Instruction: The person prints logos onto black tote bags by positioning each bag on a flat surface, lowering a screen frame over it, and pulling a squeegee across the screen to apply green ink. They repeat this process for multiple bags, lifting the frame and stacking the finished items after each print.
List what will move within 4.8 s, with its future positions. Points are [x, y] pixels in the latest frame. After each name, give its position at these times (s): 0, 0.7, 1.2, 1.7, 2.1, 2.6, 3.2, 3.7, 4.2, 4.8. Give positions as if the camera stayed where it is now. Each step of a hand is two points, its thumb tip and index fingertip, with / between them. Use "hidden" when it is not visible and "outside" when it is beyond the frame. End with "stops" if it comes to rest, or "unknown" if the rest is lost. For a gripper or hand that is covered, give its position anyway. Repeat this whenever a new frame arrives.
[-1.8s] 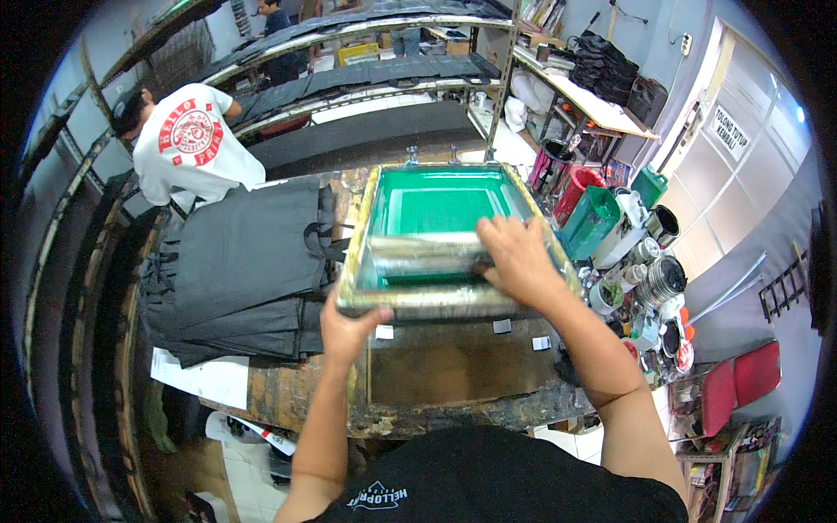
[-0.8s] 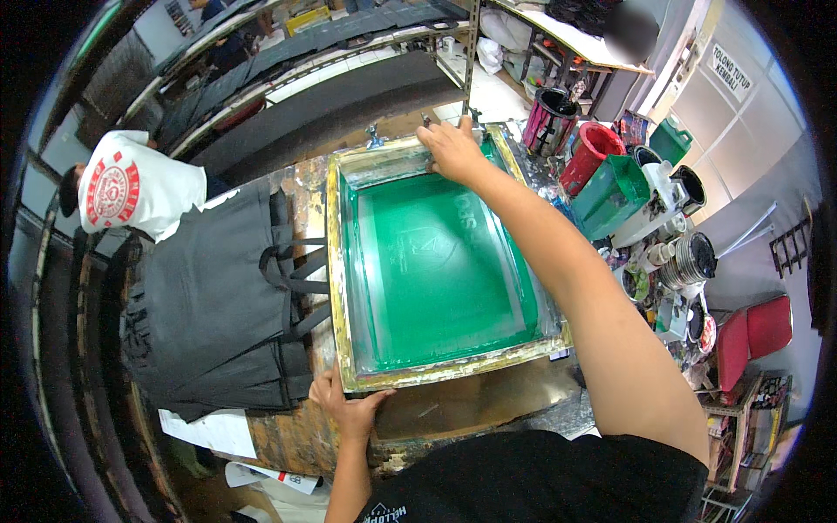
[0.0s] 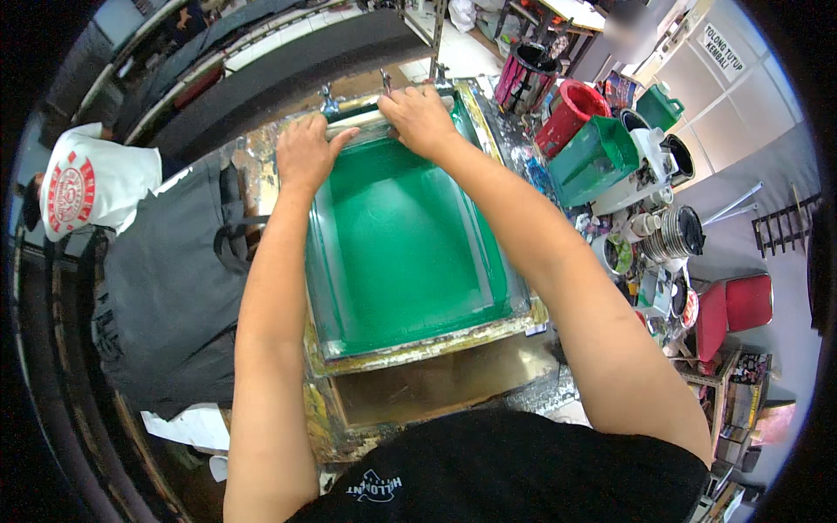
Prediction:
screen printing frame with green mesh: [408, 235] [408, 235] [405, 230] [400, 224] [396, 136] [371, 93] [349, 111] [356, 111] [353, 109] [358, 104]
wooden squeegee: [370, 124] [406, 318] [416, 325] [381, 254] [337, 92] [330, 36] [289, 39] [326, 47] [317, 46] [317, 41]
black tote bag: hidden hidden hidden [413, 343] [413, 230] [381, 230] [178, 287] [156, 304] stops
black tote bag: [173, 261] [173, 261] [173, 261] [173, 261] [173, 261] [173, 261] hidden hidden [171, 283] [166, 277]
left hand: [356, 132]/[319, 132] [403, 324]/[359, 323] [352, 357]/[301, 330] [269, 325]/[209, 296] [330, 314]/[281, 306] [232, 256]/[227, 244] [100, 349]/[93, 348] [352, 343]/[342, 337] [236, 307]/[204, 278] [217, 329]/[209, 306]
right hand: [396, 117]/[386, 106] [453, 305]/[444, 294] [459, 325]/[431, 309] [413, 268]/[415, 194] [316, 85]/[413, 30] [301, 24]/outside [350, 34]/outside [377, 42]/outside [367, 44]/outside [366, 39]/outside

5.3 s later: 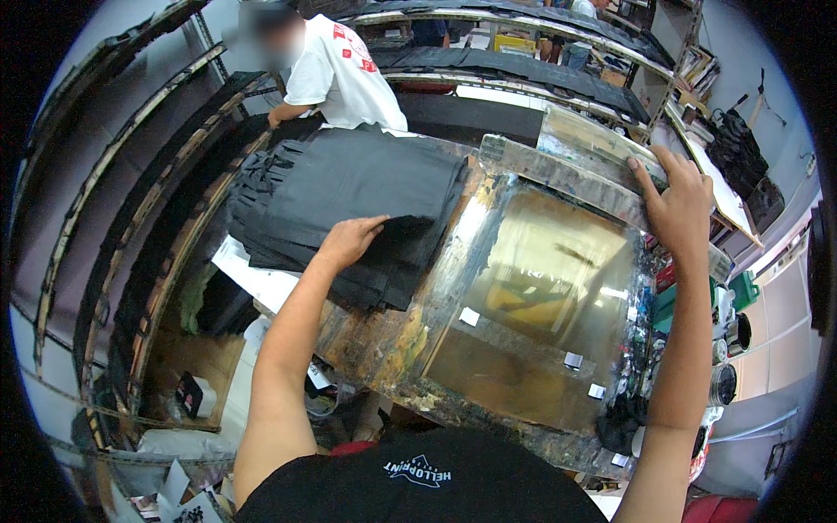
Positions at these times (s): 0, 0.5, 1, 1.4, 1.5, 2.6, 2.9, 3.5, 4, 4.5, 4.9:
screen printing frame with green mesh: [599, 183] [606, 180] [612, 187] [627, 197] [626, 197] [571, 256] [557, 271] [557, 269] [558, 270] [555, 278] [559, 278]
wooden squeegee: [611, 148] [616, 146] [616, 148] [623, 149] [620, 148] [558, 279] [555, 294] [544, 309] [547, 286] [568, 199] [570, 208]
black tote bag: [360, 183] [449, 236] [531, 255] [566, 278] [566, 279] hidden hidden hidden hidden hidden hidden
left hand: [379, 230]/[387, 215] [504, 305]/[515, 286] [522, 365]/[531, 313] [547, 384]/[562, 331] [548, 387]/[563, 334] [481, 302]/[462, 262] [472, 336]/[448, 284] [470, 337]/[447, 284] [466, 342]/[442, 288] [463, 354]/[435, 294] [464, 346]/[434, 291]
right hand: [635, 164]/[656, 153] [637, 160]/[657, 147] [632, 142]/[649, 151] [632, 142]/[648, 151] [630, 139]/[647, 152] [586, 303]/[594, 269] [578, 324]/[585, 291] [571, 335]/[578, 303] [572, 309]/[578, 280] [586, 218]/[590, 189] [587, 232]/[592, 201]

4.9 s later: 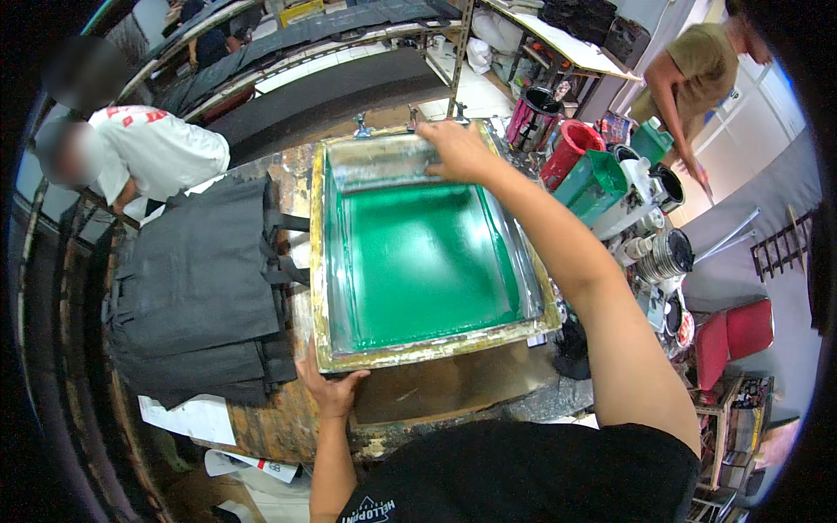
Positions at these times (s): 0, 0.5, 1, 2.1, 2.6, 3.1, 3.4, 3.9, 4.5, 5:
screen printing frame with green mesh: [426, 243] [429, 229] [419, 173] [424, 234] [428, 245] [428, 245] [428, 245] [428, 245] [428, 245] [429, 252]
wooden squeegee: [399, 160] [439, 245] [410, 130] [432, 286] [398, 156] [408, 149] [409, 159] [423, 256] [437, 325] [437, 339]
left hand: [372, 374]/[310, 338] [301, 302]/[256, 274] [419, 271]/[393, 241] [360, 360]/[321, 323] [359, 265]/[315, 216] [386, 160]/[357, 153] [386, 171]/[356, 166] [399, 274]/[364, 267] [407, 359]/[371, 323] [357, 367]/[315, 337]
right hand: [433, 173]/[421, 136] [451, 259]/[487, 217] [433, 121]/[502, 114] [484, 280]/[468, 256] [438, 157]/[428, 140] [451, 150]/[441, 132] [455, 161]/[447, 145] [486, 257]/[471, 237] [493, 329]/[483, 309] [487, 344]/[470, 317]

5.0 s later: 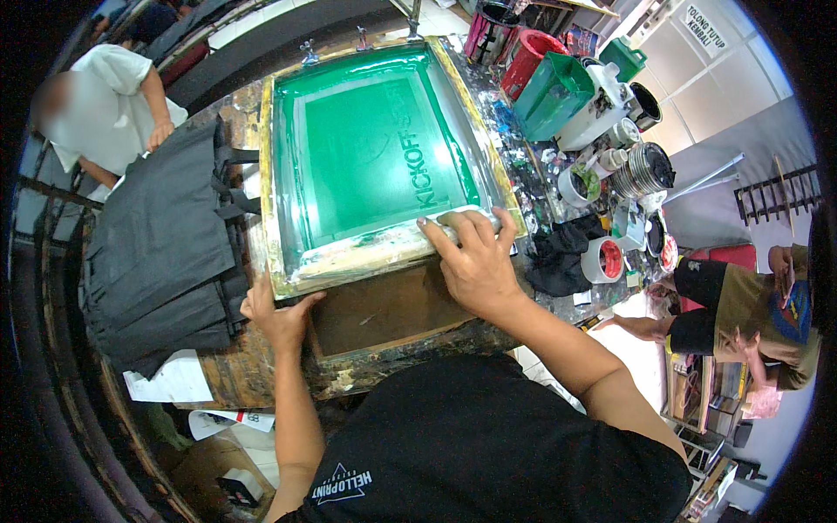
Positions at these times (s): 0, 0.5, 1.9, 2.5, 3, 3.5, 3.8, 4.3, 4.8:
screen printing frame with green mesh: [379, 160] [363, 94] [332, 31] [350, 31] [348, 36] [349, 25] [351, 32] [350, 27] [341, 32]
wooden squeegee: [392, 248] [332, 53] outside outside outside outside outside outside outside
black tote bag: [380, 172] [380, 172] [171, 222] [80, 237] [80, 237] [80, 237] [80, 237] hidden hidden
black tote bag: [160, 216] [160, 216] hidden hidden [170, 228] [188, 197] [313, 186] [381, 151] [376, 163]
left hand: [319, 294]/[273, 268] [215, 184]/[166, 173] [97, 303]/[92, 297] [222, 275]/[217, 273] [215, 258]/[193, 242] [233, 225]/[226, 213] [391, 274]/[355, 218] [472, 234]/[436, 177] [476, 243]/[435, 187]
right hand: [449, 253]/[426, 221] [359, 46]/[430, 20] outside outside outside outside outside outside outside

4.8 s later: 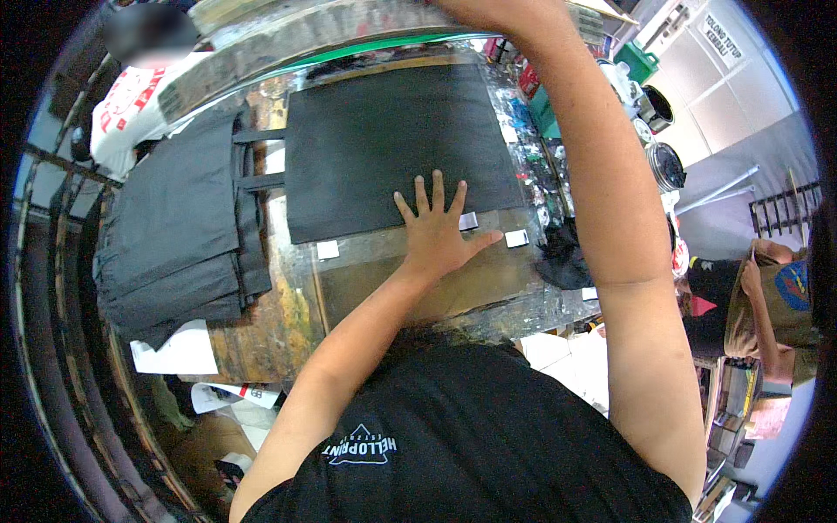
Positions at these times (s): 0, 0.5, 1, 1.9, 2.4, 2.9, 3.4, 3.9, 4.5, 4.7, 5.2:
screen printing frame with green mesh: [366, 26] [369, 37] [386, 69] [394, 142] [397, 153] stops
wooden squeegee: outside outside [361, 31] [386, 200] [371, 85] [360, 58] [378, 59] [381, 98] [405, 227] [403, 219] [408, 237]
left hand: [488, 233]/[451, 177] [431, 255]/[398, 196] [300, 169]/[274, 145] [344, 270]/[289, 240] [345, 284]/[290, 251] [331, 246]/[280, 199] [359, 63]/[328, 62] [360, 111]/[327, 109] [381, 241]/[345, 235] [382, 245]/[346, 220] [332, 280]/[295, 253]
right hand: outside outside [394, 33]/outside [436, 206]/[425, 173] [405, 90]/[398, 62] [397, 54]/[387, 36] [420, 60]/[412, 45] [429, 99]/[423, 83] [470, 222]/[461, 205] [463, 214]/[451, 199] [460, 243]/[444, 219]

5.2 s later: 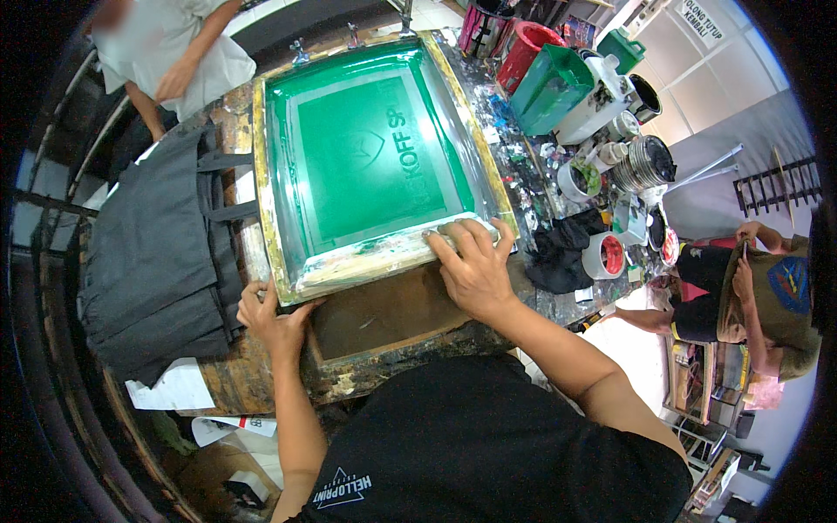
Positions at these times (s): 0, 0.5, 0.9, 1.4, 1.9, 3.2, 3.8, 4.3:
screen printing frame with green mesh: [371, 160] [369, 127] [338, 49] [339, 14] [337, 10] [349, 17] [341, 22] [336, 31]
wooden squeegee: [392, 256] [356, 153] outside outside outside outside outside outside
black tote bag: hidden hidden [380, 172] [385, 154] [251, 193] [128, 178] hidden hidden
black tote bag: [150, 229] [150, 229] [150, 229] [150, 229] [150, 229] [158, 244] [201, 214] [371, 148]
left hand: [317, 302]/[275, 278] [241, 248]/[198, 228] [277, 239]/[225, 233] [279, 239]/[261, 228] [111, 229]/[102, 218] [199, 280]/[171, 261] [230, 245]/[224, 234] [455, 251]/[430, 187]
right hand: [447, 258]/[429, 235] [418, 156]/[428, 97] outside outside outside outside outside outside

